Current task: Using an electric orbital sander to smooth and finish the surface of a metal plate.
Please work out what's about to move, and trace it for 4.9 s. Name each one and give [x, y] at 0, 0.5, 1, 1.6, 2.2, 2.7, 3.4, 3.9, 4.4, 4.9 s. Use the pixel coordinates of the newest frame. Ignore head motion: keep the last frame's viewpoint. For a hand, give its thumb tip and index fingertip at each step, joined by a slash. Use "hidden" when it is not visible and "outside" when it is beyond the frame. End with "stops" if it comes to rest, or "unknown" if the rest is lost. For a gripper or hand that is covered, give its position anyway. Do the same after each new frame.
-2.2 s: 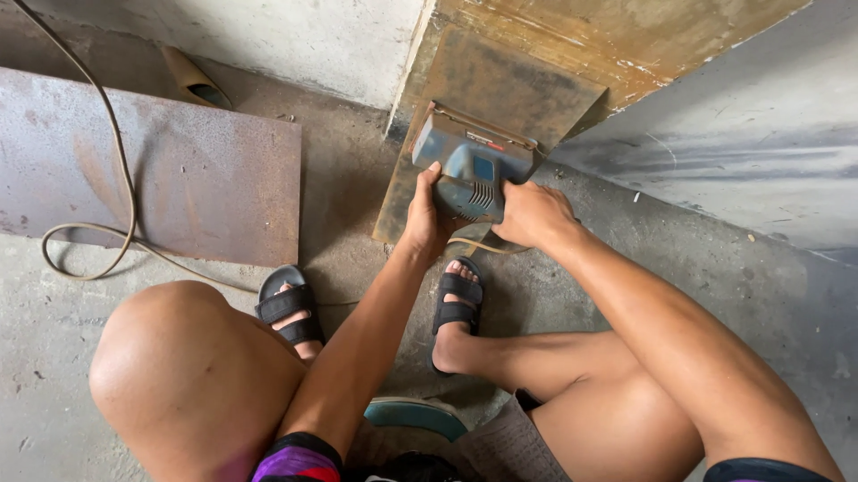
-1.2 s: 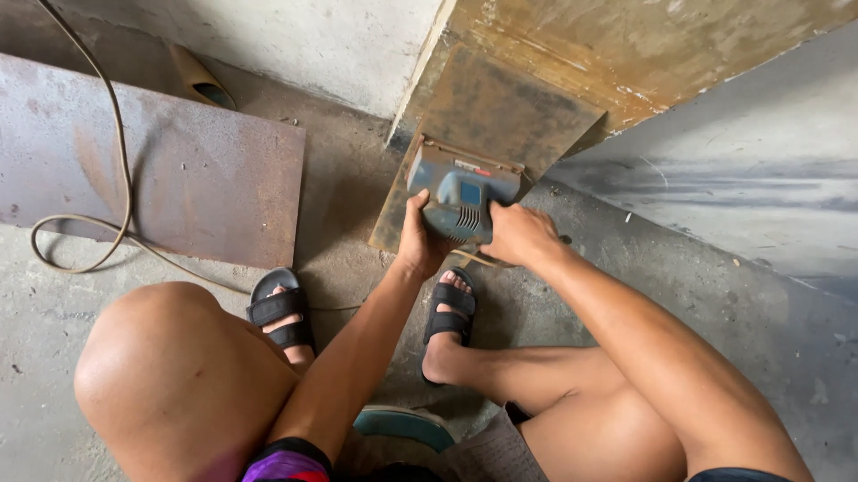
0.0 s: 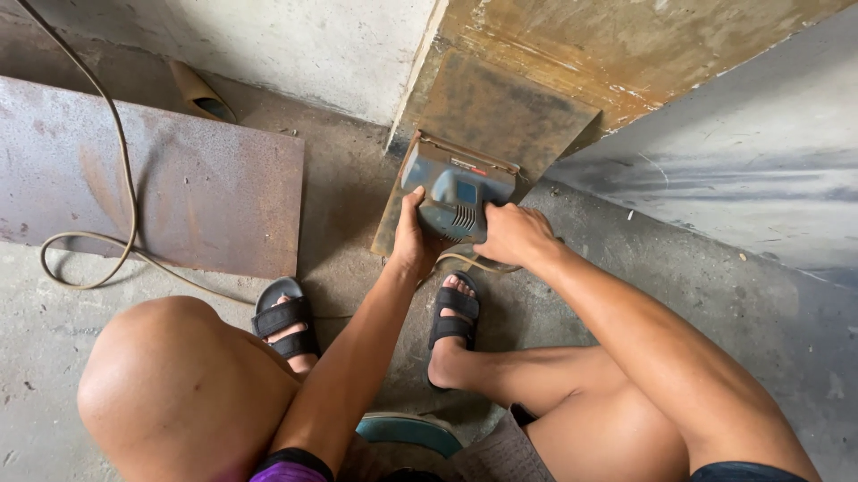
blue-grey electric orbital sander: [459, 190] [457, 197] [447, 181] [483, 178] [470, 196] [472, 188] [453, 187] [460, 172] [465, 167] [489, 171]
left hand: [424, 183]/[444, 199] [425, 190]/[441, 204] [412, 173]/[428, 183] [452, 172]/[460, 183] [441, 190]/[453, 201] [442, 183]/[452, 196] [421, 180]/[438, 192] [427, 162]/[441, 177] [431, 159]/[449, 173] [461, 164]/[472, 176]
right hand: [473, 247]/[488, 224] [475, 250]/[487, 227] [472, 236]/[484, 195] [508, 232]/[513, 209] [496, 241]/[498, 214] [496, 233]/[499, 208] [479, 238]/[483, 205] [484, 226]/[489, 194] [491, 225]/[500, 184] [511, 227]/[519, 194]

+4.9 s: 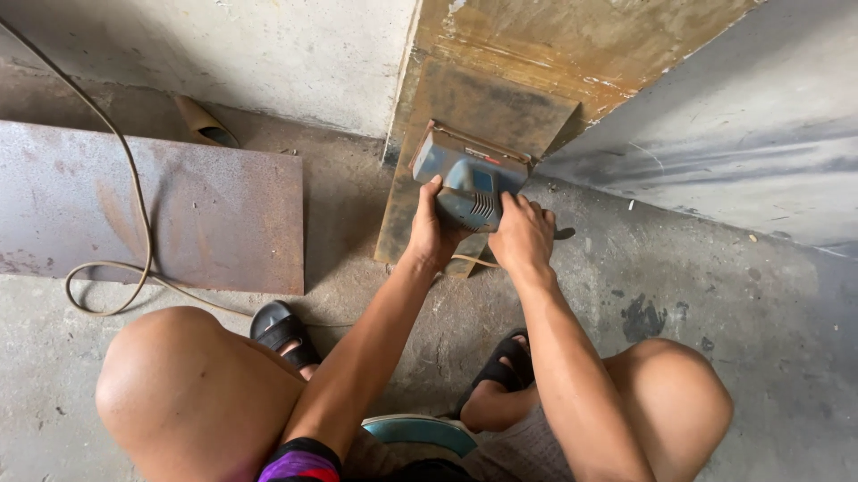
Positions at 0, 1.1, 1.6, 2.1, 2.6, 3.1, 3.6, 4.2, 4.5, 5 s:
blue-grey electric orbital sander: [472, 179] [456, 183] [451, 186] [464, 174] [477, 167] [486, 167] [489, 182] [492, 188] [488, 183] [461, 225]
left hand: [442, 176]/[457, 186] [425, 173]/[442, 184] [413, 181]/[436, 190] [420, 170]/[444, 178] [438, 164]/[456, 172] [453, 162]/[470, 172] [463, 175]/[473, 184] [469, 184]/[478, 195] [461, 176]/[472, 188] [438, 214]/[445, 224]
right hand: [499, 231]/[505, 199] [483, 235]/[487, 203] [478, 241]/[482, 205] [495, 223]/[497, 189] [506, 219]/[514, 183] [514, 219]/[523, 188] [505, 232]/[516, 210] [506, 237]/[518, 214] [507, 232]/[517, 202] [473, 267]/[483, 240]

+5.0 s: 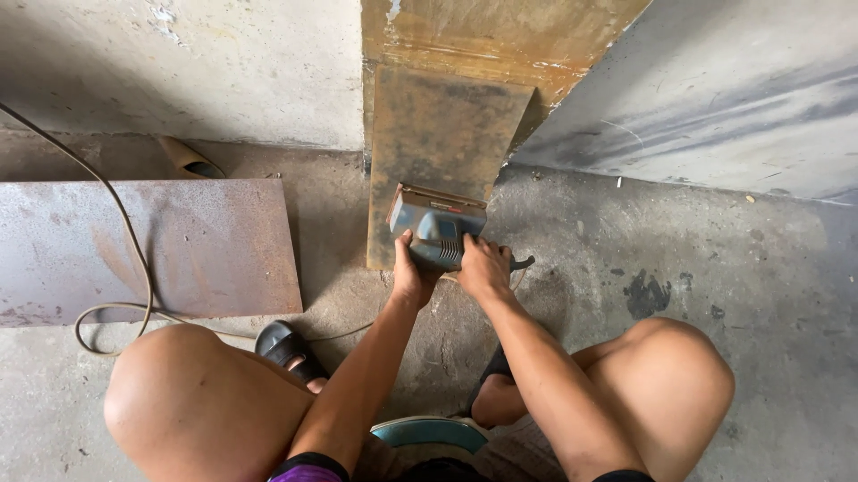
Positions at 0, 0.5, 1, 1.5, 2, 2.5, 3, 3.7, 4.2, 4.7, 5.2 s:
blue-grey electric orbital sander: [440, 230] [449, 236] [442, 221] [452, 173] [434, 190] [452, 170] [427, 202] [431, 188] [469, 171] [444, 163] [448, 160]
left hand: [412, 224]/[425, 232] [428, 232]/[438, 240] [414, 217]/[431, 225] [413, 163]/[437, 172] [395, 181]/[415, 192] [415, 162]/[439, 173] [393, 193]/[417, 204] [388, 180]/[417, 190] [447, 167]/[465, 174] [413, 168]/[440, 169] [419, 163]/[446, 167]
right hand: [459, 270]/[466, 243] [473, 277]/[476, 248] [470, 267]/[473, 232] [496, 211]/[493, 182] [464, 239]/[466, 207] [486, 222]/[489, 187] [458, 250]/[458, 216] [465, 234]/[463, 205] [492, 216]/[504, 192] [486, 211]/[479, 181] [482, 198]/[485, 177]

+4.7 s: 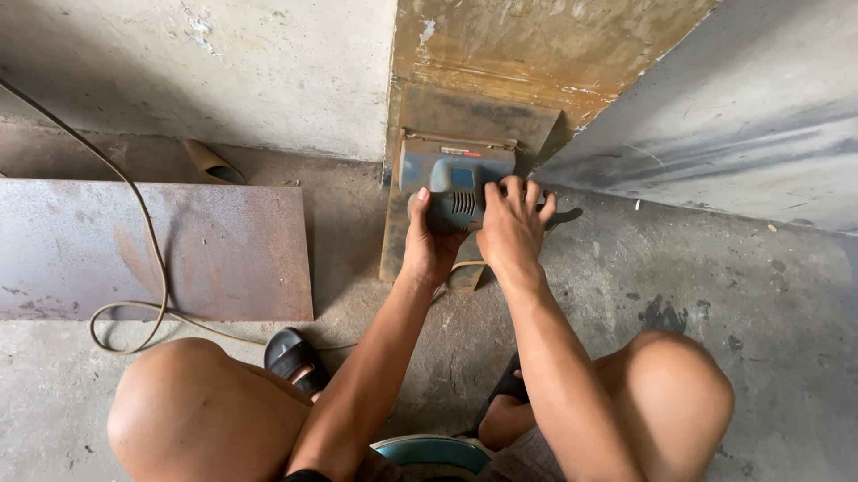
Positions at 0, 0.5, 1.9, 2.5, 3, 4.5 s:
blue-grey electric orbital sander: [456, 181] [459, 177] [436, 201] [428, 223] [435, 232] [436, 170]
left hand: [425, 185]/[452, 186] [431, 181]/[457, 184] [392, 205]/[433, 218] [375, 229]/[421, 242] [388, 234]/[423, 253] [386, 178]/[432, 189]
right hand: [495, 229]/[490, 199] [492, 217]/[496, 195] [485, 232]/[480, 209] [476, 251]/[471, 224] [480, 264]/[480, 241] [492, 212]/[492, 181]

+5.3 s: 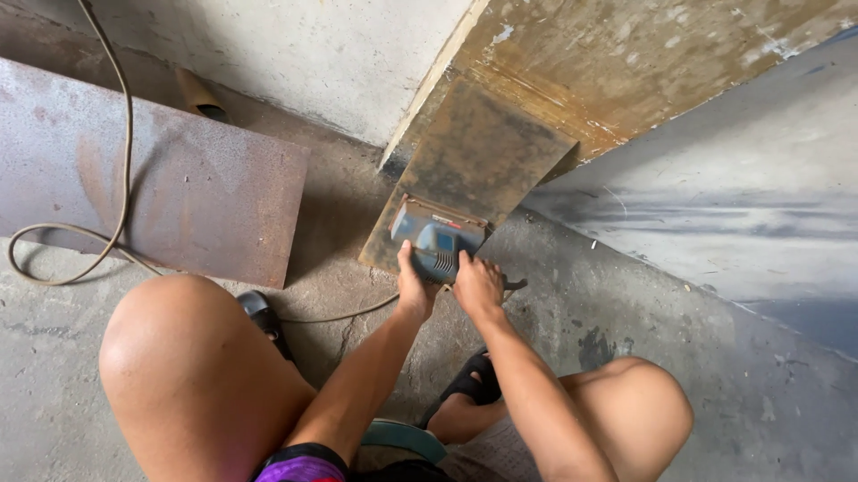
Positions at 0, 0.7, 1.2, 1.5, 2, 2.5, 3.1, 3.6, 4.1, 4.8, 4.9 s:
blue-grey electric orbital sander: [438, 240] [405, 265] [398, 270] [405, 266] [428, 247] [464, 202] [481, 170] [451, 228] [437, 257] [430, 271] [433, 272]
left hand: [407, 234]/[424, 250] [366, 257]/[387, 276] [358, 263]/[381, 276] [376, 264]/[395, 274] [399, 240]/[415, 252] [452, 200]/[463, 212] [480, 173]/[485, 182] [442, 225]/[445, 237] [425, 257]/[422, 273] [416, 274]/[413, 287] [419, 275]/[416, 288]
right hand: [459, 283]/[464, 255] [427, 302]/[430, 284] [413, 314]/[420, 290] [419, 305]/[427, 287] [445, 289]/[449, 281] [487, 251]/[490, 241] [506, 224]/[511, 212] [471, 268]/[475, 256] [459, 294]/[461, 273] [446, 309]/[452, 286] [449, 308]/[453, 287]

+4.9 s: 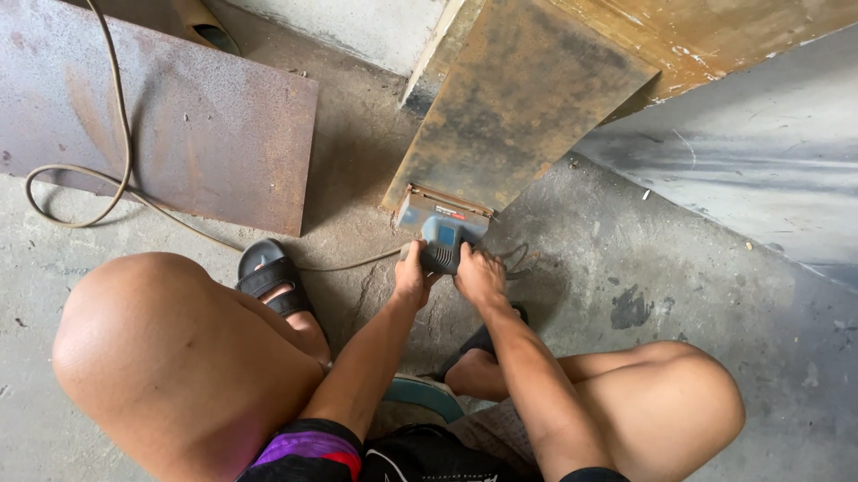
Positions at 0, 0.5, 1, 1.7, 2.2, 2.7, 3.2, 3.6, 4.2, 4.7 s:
blue-grey electric orbital sander: [444, 230] [449, 225] [454, 216] [483, 197] [522, 143] [557, 100] [530, 161] [510, 189] [477, 214] [469, 227]
left hand: [425, 236]/[424, 247] [430, 232]/[429, 241] [433, 226]/[431, 233] [465, 209]/[458, 213] [516, 152]/[504, 160] [546, 114]/[541, 121] [530, 171]/[517, 180] [500, 201]/[494, 205] [463, 224]/[463, 228] [455, 239]/[457, 242]
right hand: [459, 271]/[467, 246] [464, 266]/[473, 242] [469, 257]/[478, 237] [503, 242]/[512, 223] [550, 201]/[559, 181] [585, 171]/[593, 156] [555, 219]/[558, 201] [534, 239]/[537, 210] [497, 257]/[502, 234] [488, 267]/[494, 246]

